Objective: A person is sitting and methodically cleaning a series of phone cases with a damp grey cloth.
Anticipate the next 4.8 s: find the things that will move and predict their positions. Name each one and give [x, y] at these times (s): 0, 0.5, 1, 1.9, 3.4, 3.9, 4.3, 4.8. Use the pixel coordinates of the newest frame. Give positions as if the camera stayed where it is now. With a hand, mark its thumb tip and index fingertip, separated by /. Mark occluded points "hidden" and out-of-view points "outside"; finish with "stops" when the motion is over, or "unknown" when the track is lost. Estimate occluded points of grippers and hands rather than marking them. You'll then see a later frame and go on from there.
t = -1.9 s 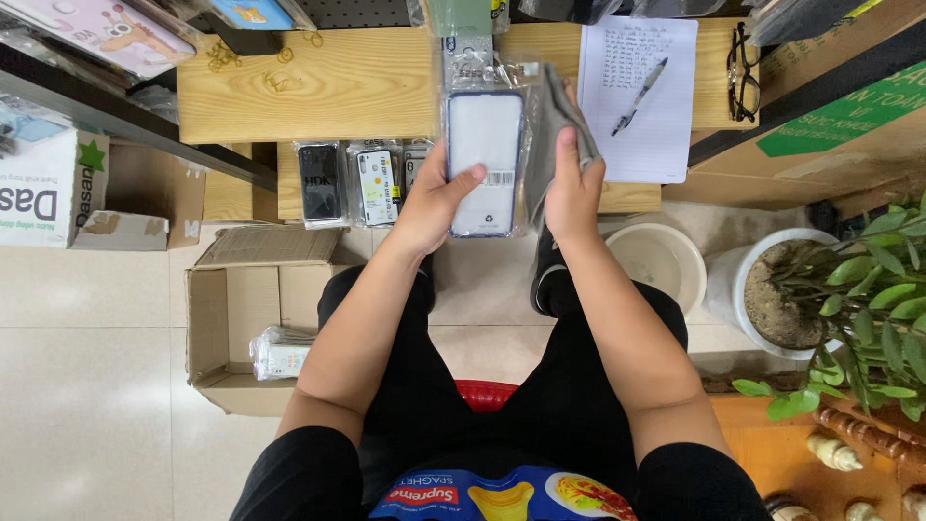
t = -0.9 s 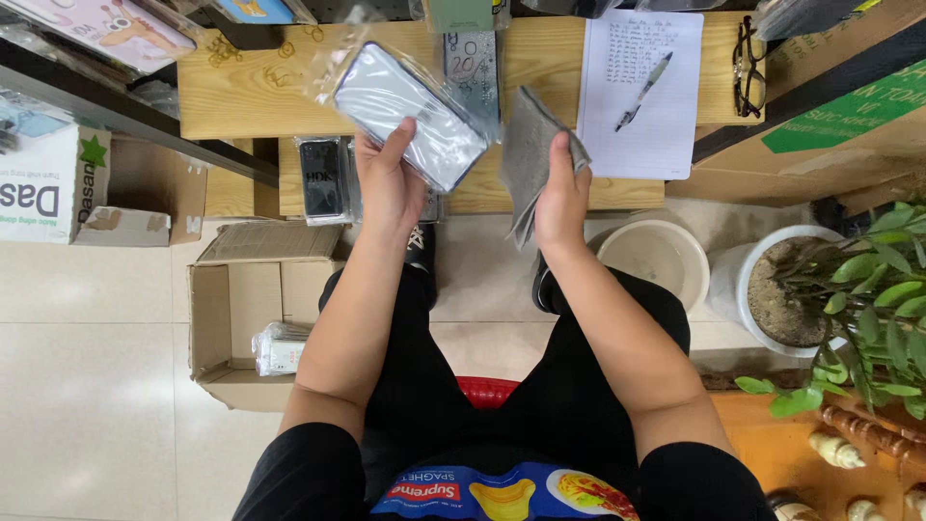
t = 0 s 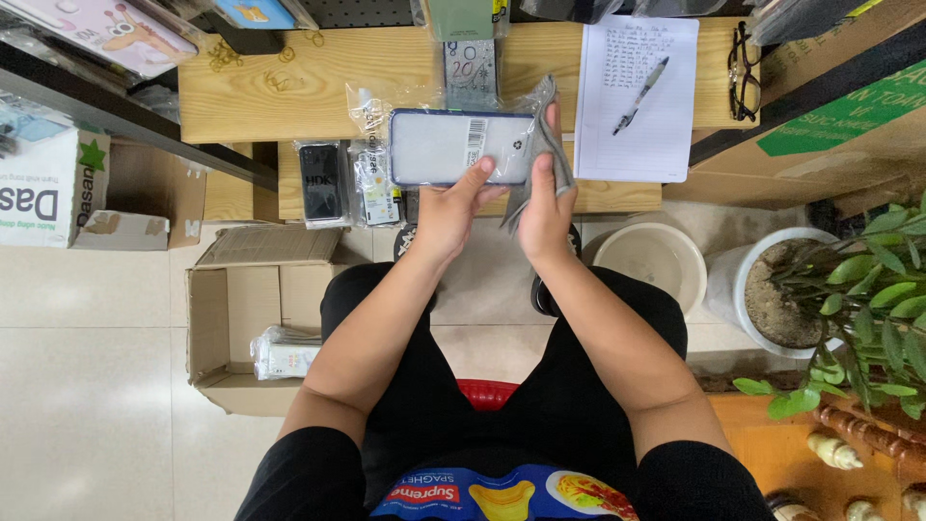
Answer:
blue-edged phone case in plastic sleeve: [462, 148] [392, 124] [435, 129] [449, 135] [458, 165] [433, 142] [471, 176] [491, 196]
grey cloth: [540, 149] [485, 195] [547, 151] [557, 153] [536, 178] [525, 195] [547, 175] [564, 163]
left hand: [492, 163]/[482, 148] [424, 128]/[417, 117] [462, 154]/[448, 135] [473, 165]/[463, 147] [470, 198]/[473, 179] [452, 177]/[449, 159] [472, 209]/[478, 191] [484, 229]/[495, 216]
right hand: [544, 162]/[554, 118] [494, 195]/[488, 190] [590, 111]/[539, 106] [536, 144]/[550, 129] [500, 188]/[507, 174] [494, 211]/[499, 193] [517, 172]/[524, 160] [544, 141]/[553, 132]

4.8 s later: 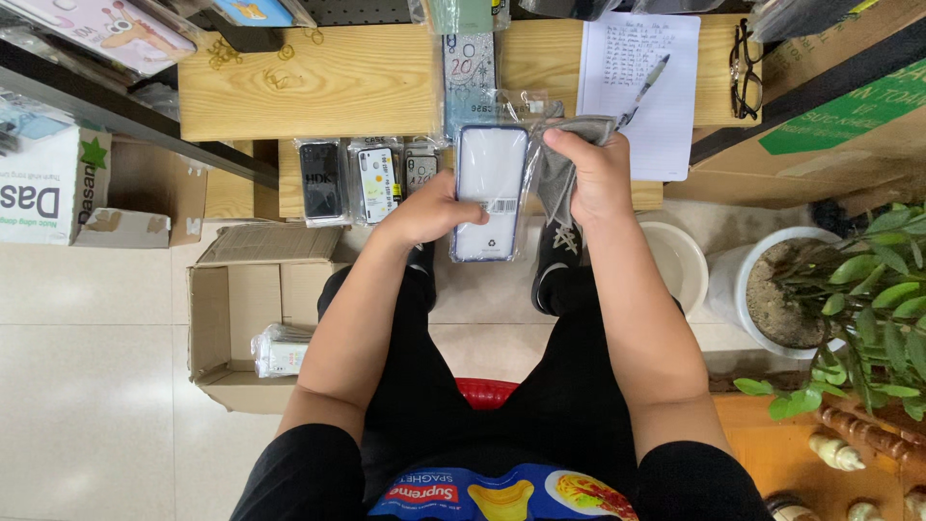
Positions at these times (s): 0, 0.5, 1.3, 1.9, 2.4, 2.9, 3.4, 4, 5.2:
blue-edged phone case in plastic sleeve: [489, 192] [451, 154] [500, 202] [450, 144] [451, 153] [493, 177] [464, 85] [470, 95] [439, 64]
grey cloth: [561, 159] [557, 142] [514, 136] [514, 172] [484, 189] [571, 143] [600, 131] [588, 138] [533, 162]
left hand: [482, 226]/[493, 212] [450, 175]/[459, 155] [505, 183]/[534, 164] [436, 129]/[450, 115] [456, 149]/[439, 107] [473, 183]/[478, 127] [440, 103]/[436, 75] [450, 92]/[441, 75] [406, 212]/[399, 247]
right hand: [541, 137]/[551, 128] [589, 121]/[569, 103] [510, 164]/[515, 108] [559, 181]/[519, 134] [494, 219]/[471, 171] [617, 140]/[608, 134] [675, 122]/[638, 90] [653, 114]/[620, 97] [551, 129]/[545, 131]

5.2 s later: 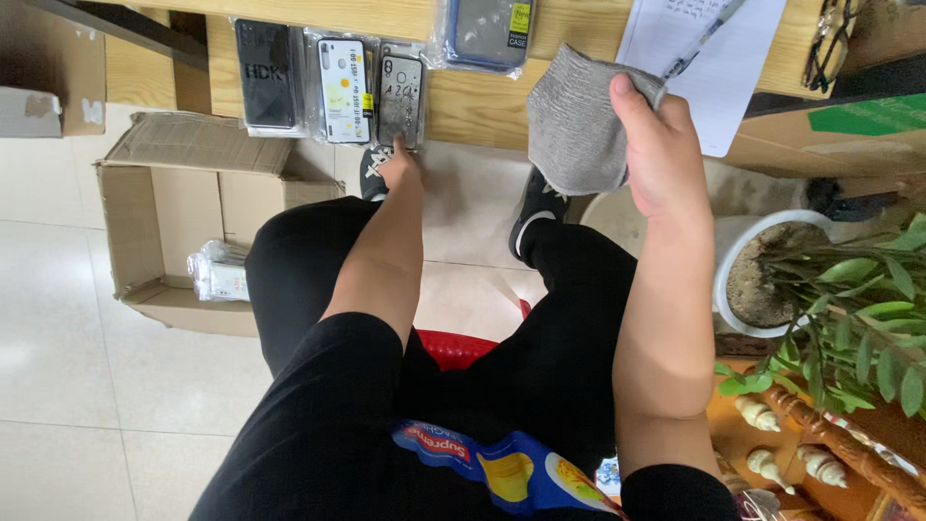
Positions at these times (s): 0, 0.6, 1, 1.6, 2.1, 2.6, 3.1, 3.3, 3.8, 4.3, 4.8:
grey cloth: [583, 123] [605, 104] [657, 96] [664, 115] [718, 132] [631, 89] [598, 107] [556, 129] [462, 185] [560, 141] [556, 129]
black-edged glitter phone case in zip bag: [401, 97] [454, 124] [504, 196] [664, 83] [771, 263] [540, 166] [559, 216] [550, 231] [371, 132] [524, 267] [551, 340]
left hand: [397, 134]/[386, 173] [457, 144]/[450, 158] [487, 220]/[472, 203] [558, 139]/[546, 101] [504, 198]/[567, 124] [523, 123]/[532, 71] [525, 149]/[567, 125] [479, 92]/[551, 85] [340, 23]/outside [520, 141]/[547, 96] [509, 117]/[559, 50]
right hand: [622, 84]/[607, 78] [636, 62]/[646, 106] [660, 39]/[675, 85] [680, 72]/[671, 65] [667, 103]/[697, 85] [688, 62]/[657, 69] [505, 201]/[537, 88] [475, 217]/[492, 118] [438, 259]/[411, 208] [554, 255]/[526, 118] [505, 216]/[528, 113]

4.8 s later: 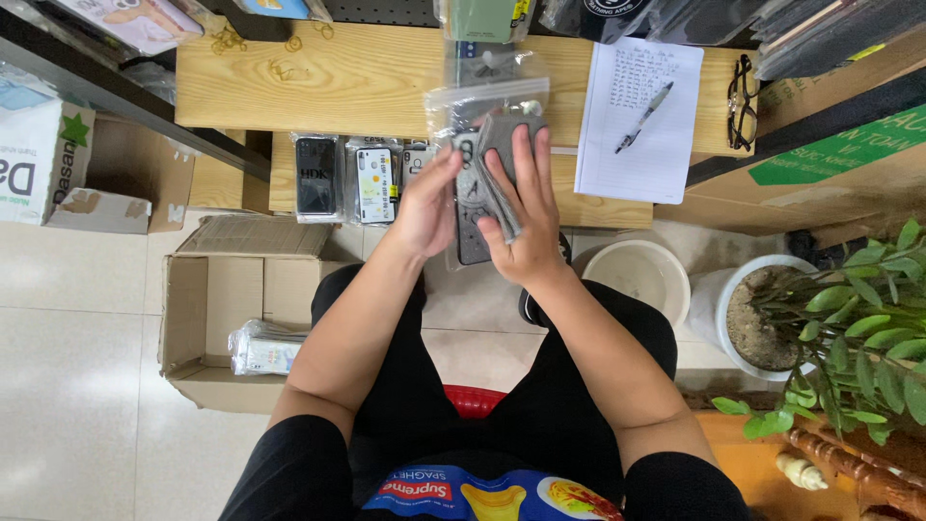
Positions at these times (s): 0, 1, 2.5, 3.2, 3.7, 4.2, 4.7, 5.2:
grey cloth: [506, 166] [481, 217] [510, 187] [524, 171] [480, 216] [505, 240] [526, 166] [471, 212]
black-edged glitter phone case in zip bag: [482, 191] [399, 122] [434, 140] [507, 194] [474, 157] [418, 129] [508, 198] [463, 153]
left hand: [474, 157]/[504, 124] [376, 124]/[418, 83] [414, 146]/[406, 102] [463, 155]/[520, 158] [435, 137]/[491, 132] [370, 111]/[412, 99] [477, 163]/[518, 150] [422, 127]/[467, 110]
right hand: [480, 227]/[488, 159] [499, 207]/[495, 239] [532, 177]/[516, 174] [475, 228]/[476, 166] [451, 280]/[429, 234] [560, 230]/[526, 226] [487, 232]/[484, 156] [444, 276]/[429, 222]

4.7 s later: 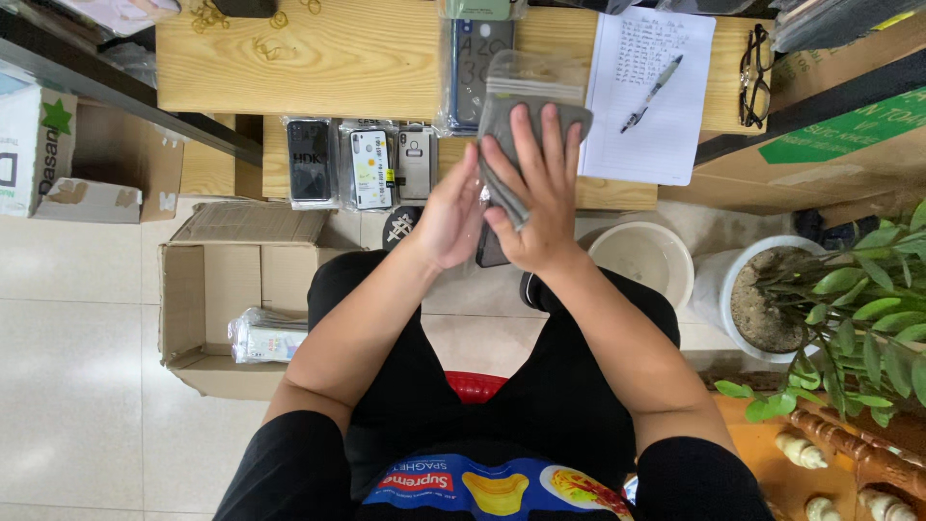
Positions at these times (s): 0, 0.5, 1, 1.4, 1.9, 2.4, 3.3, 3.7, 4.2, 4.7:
grey cloth: [528, 152] [471, 201] [482, 227] [551, 192] [525, 204] [536, 192] [572, 153] [515, 200] [535, 160] [488, 205]
black-edged glitter phone case in zip bag: [509, 185] [462, 139] [393, 102] [479, 113] [459, 115] [464, 120] [478, 139] [426, 105] [444, 116] [402, 105]
left hand: [477, 150]/[519, 135] [417, 112]/[465, 93] [327, 94]/[375, 55] [494, 167]/[500, 170] [485, 164]/[482, 155] [494, 162]/[488, 151] [525, 187]/[509, 162] [476, 147]/[468, 132] [486, 171]/[480, 152] [452, 146]/[442, 131]
right hand: [488, 222]/[484, 142] [444, 269]/[427, 212] [527, 211]/[489, 208] [599, 164]/[566, 142] [558, 196]/[554, 153] [543, 175]/[518, 177] [569, 172]/[579, 125] [529, 191]/[518, 156] [551, 170]/[541, 113] [482, 195]/[487, 162]

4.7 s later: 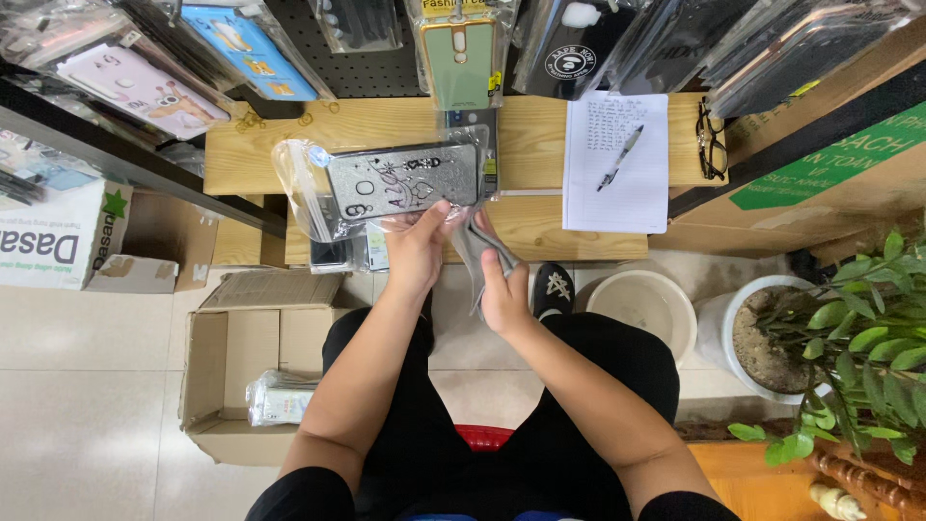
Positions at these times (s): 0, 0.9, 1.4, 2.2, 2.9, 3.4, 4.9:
grey cloth: [480, 258] [493, 229] [547, 178] [499, 219] [562, 187] [494, 237] [582, 183]
black-edged glitter phone case in zip bag: [404, 179] [479, 193] [505, 231] [513, 195] [519, 239] [527, 211] [489, 216]
left hand: [447, 210]/[438, 198] [444, 210]/[494, 205] [482, 235]/[497, 212] [458, 220]/[506, 209] [501, 286]/[517, 210] [498, 267]/[508, 247] [472, 256]/[473, 183]
right hand: [474, 249]/[478, 221] [452, 280]/[451, 227] [552, 205]/[548, 155] [487, 261]/[484, 201] [570, 206]/[563, 161] [482, 288]/[462, 238] [619, 181]/[592, 171]

